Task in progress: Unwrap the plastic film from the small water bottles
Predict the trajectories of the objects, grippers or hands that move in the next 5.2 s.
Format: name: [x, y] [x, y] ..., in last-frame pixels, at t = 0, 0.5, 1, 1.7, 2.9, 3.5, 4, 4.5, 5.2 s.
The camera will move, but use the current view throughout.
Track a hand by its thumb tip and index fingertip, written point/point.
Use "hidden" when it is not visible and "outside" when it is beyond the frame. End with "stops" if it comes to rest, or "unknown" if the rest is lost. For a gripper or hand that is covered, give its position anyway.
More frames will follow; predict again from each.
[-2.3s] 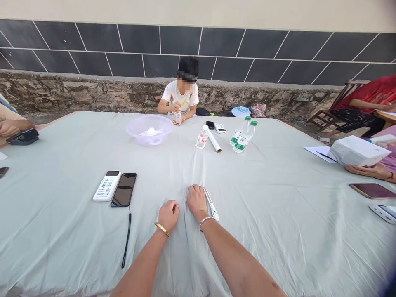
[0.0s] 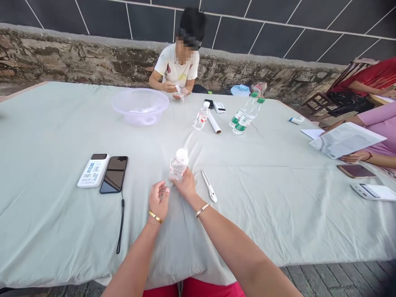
small water bottle with red label: [179, 165] [180, 212] [183, 208] [172, 201] [174, 205] [188, 203] [180, 202] [185, 207] [183, 199]
white utility knife: [209, 186] [209, 186] [202, 180] [201, 222] [217, 186] [220, 194] stops
clear plastic film: [179, 165] hidden [218, 250] [186, 225] [198, 258] hidden hidden hidden [194, 242]
left hand: [167, 188]/[166, 183] [165, 192]/[174, 190] [168, 189]/[173, 191] [158, 185]/[168, 187] [164, 185]/[174, 190] [177, 195]/[174, 197] [175, 193]/[167, 205] [166, 193]/[165, 205] [160, 188]/[162, 193]
right hand: [172, 177]/[179, 169] [173, 218]/[176, 209] [204, 184]/[205, 184] [209, 229]/[204, 225] [218, 193]/[219, 184] [177, 199]/[189, 181] [174, 204]/[182, 184] [184, 198]/[184, 190] [177, 202]/[185, 183]

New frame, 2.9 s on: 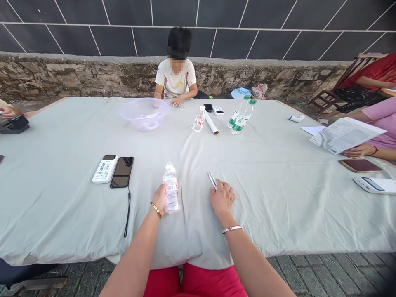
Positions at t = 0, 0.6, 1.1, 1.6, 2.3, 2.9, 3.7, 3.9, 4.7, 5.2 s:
small water bottle with red label: [171, 190] [181, 190] [176, 189] [180, 193] [180, 190] [184, 188] [192, 183] [191, 183] [204, 158] [204, 160]
clear plastic film: [171, 190] [181, 190] [176, 189] [178, 194] [171, 190] [164, 192] [161, 199] [167, 201] [152, 204] [171, 199]
left hand: [165, 179]/[174, 184] [176, 188]/[173, 190] [174, 186]/[168, 197] [166, 185]/[166, 196] [162, 183]/[164, 188] [148, 182]/[147, 187] [136, 182]/[135, 187] [142, 185]/[141, 189] [159, 188]/[157, 197] [180, 201]/[180, 202]
right hand: [215, 188]/[216, 180] [176, 190]/[187, 176] [173, 196]/[181, 179] [182, 190]/[183, 184] [176, 194]/[184, 179] [182, 188]/[184, 175] [190, 194]/[197, 175] [192, 192]/[195, 177] [196, 165]/[208, 157] [174, 190]/[177, 180]

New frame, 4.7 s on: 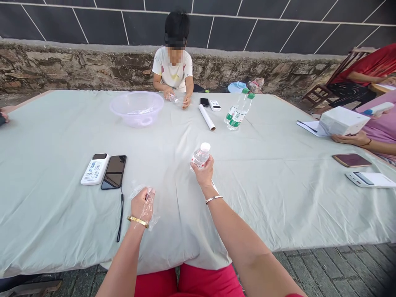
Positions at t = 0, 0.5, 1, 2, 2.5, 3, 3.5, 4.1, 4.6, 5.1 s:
clear plastic film: [146, 206] [167, 199] [160, 196] [156, 210] [145, 198] [167, 201] [162, 194] [167, 183] [145, 122] [152, 111]
left hand: [153, 189]/[152, 198] [176, 201]/[176, 202] [137, 187]/[128, 177] [155, 204]/[158, 201] [124, 179]/[118, 179] [158, 198]/[155, 203] [161, 189]/[158, 187] [170, 187]/[167, 177] [149, 119]/[142, 118] [153, 109]/[147, 103]
right hand: [192, 163]/[205, 154] [169, 190]/[172, 180] [189, 189]/[187, 186] [160, 228]/[149, 193] [163, 224]/[162, 220] [180, 197]/[177, 201] [158, 209]/[159, 185] [173, 181]/[165, 177] [173, 194]/[169, 186] [173, 196]/[168, 189]

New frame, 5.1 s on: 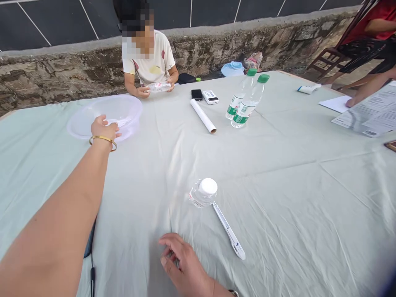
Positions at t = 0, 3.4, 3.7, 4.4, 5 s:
small water bottle with red label: [159, 87] [151, 132] [136, 272] hidden outside
white utility knife: [229, 231] [229, 231] [229, 231] [211, 220] outside
clear plastic film: [159, 87] [155, 132] [143, 260] outside outside
right hand: [165, 260]/[156, 247] [156, 145]/[165, 139] [163, 229]/[171, 213] [216, 223]/[217, 221] outside

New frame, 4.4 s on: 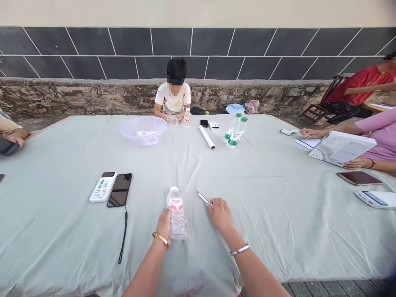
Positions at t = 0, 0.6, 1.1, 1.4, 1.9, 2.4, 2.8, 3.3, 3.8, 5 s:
small water bottle with red label: [176, 213] [167, 208] [170, 208] [177, 208] [177, 208] [177, 208] [186, 207] [186, 204] [196, 205] [206, 207]
white utility knife: [207, 200] [203, 241] [210, 192] [212, 196] stops
clear plastic film: [176, 214] [167, 210] [170, 210] [176, 211] [176, 210] [173, 215] [170, 212] [176, 204] [174, 207] [171, 213]
left hand: [173, 205]/[177, 212] [162, 201]/[166, 205] [166, 202]/[169, 206] [171, 203]/[176, 207] [174, 205]/[169, 210] [163, 207]/[163, 216] [153, 210]/[156, 214] [166, 201]/[162, 203] [151, 206]/[155, 211] [137, 208]/[140, 212]
right hand: [210, 203]/[211, 204] [206, 245]/[200, 242] [212, 196]/[212, 193] [185, 206]/[184, 196] [177, 207]/[181, 198] [177, 205]/[178, 193] [186, 208]/[182, 196] [184, 211]/[185, 195] [191, 209]/[195, 195] [203, 206]/[204, 200]

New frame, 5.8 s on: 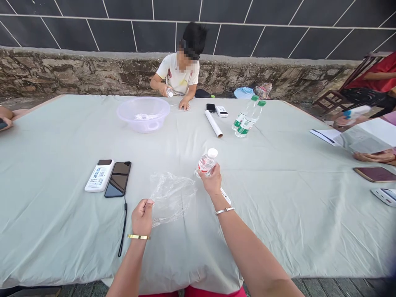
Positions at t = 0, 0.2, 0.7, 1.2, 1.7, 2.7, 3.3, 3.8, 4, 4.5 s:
small water bottle with red label: [207, 163] [207, 163] [207, 163] [207, 163] [207, 163] [208, 162] [203, 126] [204, 118] stops
clear plastic film: [172, 197] [173, 199] [148, 224] [172, 221] [165, 200] [163, 197] [167, 196] [171, 192] [168, 194] [151, 118]
left hand: [151, 199]/[153, 205] [155, 200]/[157, 205] [132, 194]/[138, 201] [161, 230]/[157, 194] [155, 202]/[154, 202] [159, 186]/[155, 194] [165, 185]/[167, 190] [167, 185]/[169, 189] [166, 182]/[165, 183] [147, 114]/[146, 113]
right hand: [200, 169]/[211, 160] [197, 176]/[205, 164] [155, 238]/[142, 214] [189, 221]/[172, 222] [183, 207]/[180, 205] [200, 171]/[210, 164] [197, 133]/[205, 131] [197, 126]/[207, 124] [187, 145]/[194, 139] [181, 168]/[179, 157]

